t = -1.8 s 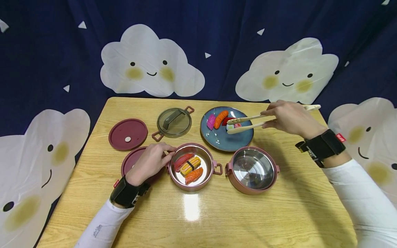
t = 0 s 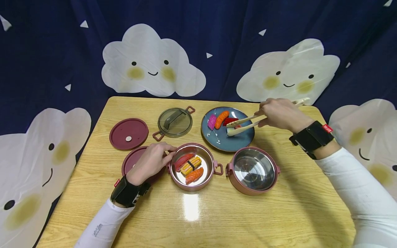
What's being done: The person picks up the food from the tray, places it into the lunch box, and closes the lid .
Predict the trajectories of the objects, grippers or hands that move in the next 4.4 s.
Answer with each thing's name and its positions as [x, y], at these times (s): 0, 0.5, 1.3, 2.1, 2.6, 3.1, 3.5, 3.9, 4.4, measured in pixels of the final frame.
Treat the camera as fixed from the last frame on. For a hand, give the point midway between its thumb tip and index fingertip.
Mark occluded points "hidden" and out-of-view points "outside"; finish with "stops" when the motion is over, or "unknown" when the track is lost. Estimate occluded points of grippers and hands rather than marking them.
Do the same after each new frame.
cream kitchen tongs: [265, 116] [265, 116] [265, 118] [259, 121] [246, 130] [239, 136] [235, 139] [233, 139] [229, 141]
green-topped maki roll: [231, 130] [231, 130] [226, 134] [216, 140] [206, 150] [204, 159] [204, 163] [204, 165] [204, 167]
right hand: [259, 122] [259, 121] [258, 124] [250, 128] [239, 139] [233, 147] [233, 150] [232, 151] [230, 147]

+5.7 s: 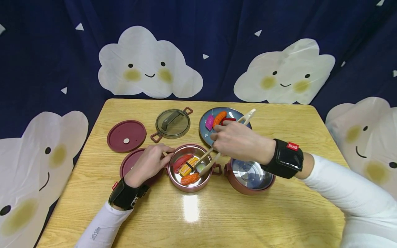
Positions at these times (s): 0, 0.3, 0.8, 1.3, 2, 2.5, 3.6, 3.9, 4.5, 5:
cream kitchen tongs: [223, 142] [223, 142] [223, 142] [227, 139] [247, 128] [258, 126] [275, 123] [278, 120] [272, 114] [265, 106]
left hand: [176, 154] [176, 154] [176, 153] [176, 153] [177, 154] [176, 154] [210, 154] [228, 159] [236, 161] [235, 160]
right hand: [226, 147] [225, 146] [225, 147] [227, 150] [241, 137] [251, 133] [268, 127] [271, 125] [266, 117] [258, 111]

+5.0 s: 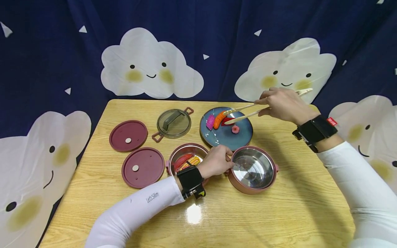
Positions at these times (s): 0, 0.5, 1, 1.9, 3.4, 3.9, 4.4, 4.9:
cream kitchen tongs: [265, 105] [256, 99] [249, 98] [245, 96] [252, 97] [260, 96] [277, 100] [292, 111]
orange toy sausage: [220, 119] [220, 119] [220, 119] [220, 119] [225, 120] [227, 119] [236, 122] [244, 128]
right hand: [258, 110] [250, 106] [246, 105] [243, 103] [249, 104] [254, 102] [267, 106] [280, 117]

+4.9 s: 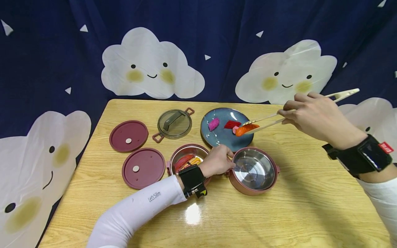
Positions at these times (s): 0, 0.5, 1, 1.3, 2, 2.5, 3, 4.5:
cream kitchen tongs: [295, 112] [309, 127] [313, 139] [308, 145] [295, 150] [294, 150] [295, 151] [290, 117]
orange toy sausage: [247, 129] [252, 140] [255, 151] [254, 158] [248, 162] stops
right hand: [282, 118] [293, 131] [299, 142] [294, 147] [283, 153] [282, 154] [283, 155] [280, 124]

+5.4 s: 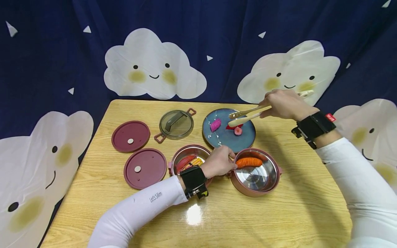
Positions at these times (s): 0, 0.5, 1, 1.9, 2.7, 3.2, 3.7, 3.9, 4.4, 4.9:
cream kitchen tongs: [269, 107] [265, 108] [264, 107] [273, 103] [293, 117] [307, 131] [306, 149] [300, 153] [291, 160] [287, 158]
dark red toy food slice: [234, 126] [234, 126] [235, 124] [237, 122] [246, 132] [253, 145] [254, 162] [251, 168] [248, 171] [244, 171]
right hand: [262, 115] [260, 116] [258, 116] [266, 112] [281, 123] [291, 137] [292, 152] [285, 158] [281, 165] [277, 164]

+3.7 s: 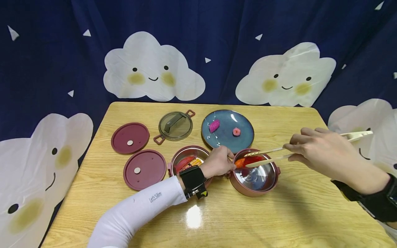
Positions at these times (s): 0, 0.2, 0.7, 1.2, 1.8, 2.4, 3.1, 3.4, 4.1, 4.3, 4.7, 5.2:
cream kitchen tongs: [302, 148] [297, 153] [289, 159] [285, 157] [284, 159] [299, 150] [293, 128] [283, 121] [260, 111] [255, 109] [251, 109] [246, 108]
dark red toy food slice: [252, 161] [249, 168] [246, 171] [243, 171] stops
right hand: [289, 151] [282, 158] [279, 164] [274, 163] [275, 164] [286, 153] [282, 132] [273, 125] [253, 115] [249, 114] [246, 113] [241, 114]

